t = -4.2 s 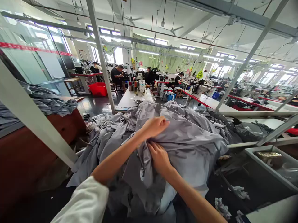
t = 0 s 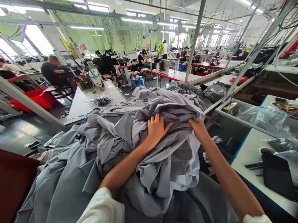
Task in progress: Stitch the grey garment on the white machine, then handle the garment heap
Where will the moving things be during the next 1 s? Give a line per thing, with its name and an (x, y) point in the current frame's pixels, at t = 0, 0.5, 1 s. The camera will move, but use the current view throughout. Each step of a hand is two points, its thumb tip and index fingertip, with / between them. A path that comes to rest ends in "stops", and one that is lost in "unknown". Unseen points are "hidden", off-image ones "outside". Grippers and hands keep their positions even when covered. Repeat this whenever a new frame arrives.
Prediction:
left hand: (169, 124)/(163, 115) (168, 127)/(171, 126) (166, 128)/(169, 126)

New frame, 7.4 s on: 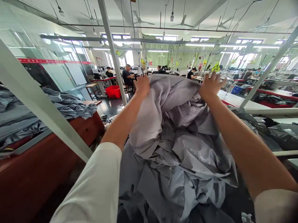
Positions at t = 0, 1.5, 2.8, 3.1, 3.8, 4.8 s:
grey garment: (172, 108) (160, 129) (154, 133) (172, 114) (166, 119) (192, 113)
left hand: (151, 86)/(148, 78) (131, 104)/(133, 101) (147, 107)/(139, 112) (164, 93)/(161, 84) (131, 92)/(131, 91) (173, 109)/(179, 104)
right hand: (205, 78)/(207, 75) (178, 121)/(172, 115) (172, 134)/(165, 123) (192, 90)/(197, 87) (177, 121)/(180, 112) (210, 82)/(208, 84)

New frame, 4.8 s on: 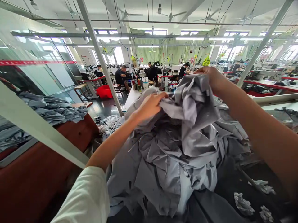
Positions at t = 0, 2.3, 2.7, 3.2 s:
grey garment: (182, 105) (171, 132) (170, 134) (168, 133)
left hand: (164, 103)/(169, 97) (167, 160)/(166, 156) (160, 159)/(152, 159) (150, 120)/(147, 123)
right hand: (197, 74)/(195, 76) (188, 124)/(183, 115) (175, 131)/(176, 132) (157, 119)/(157, 116)

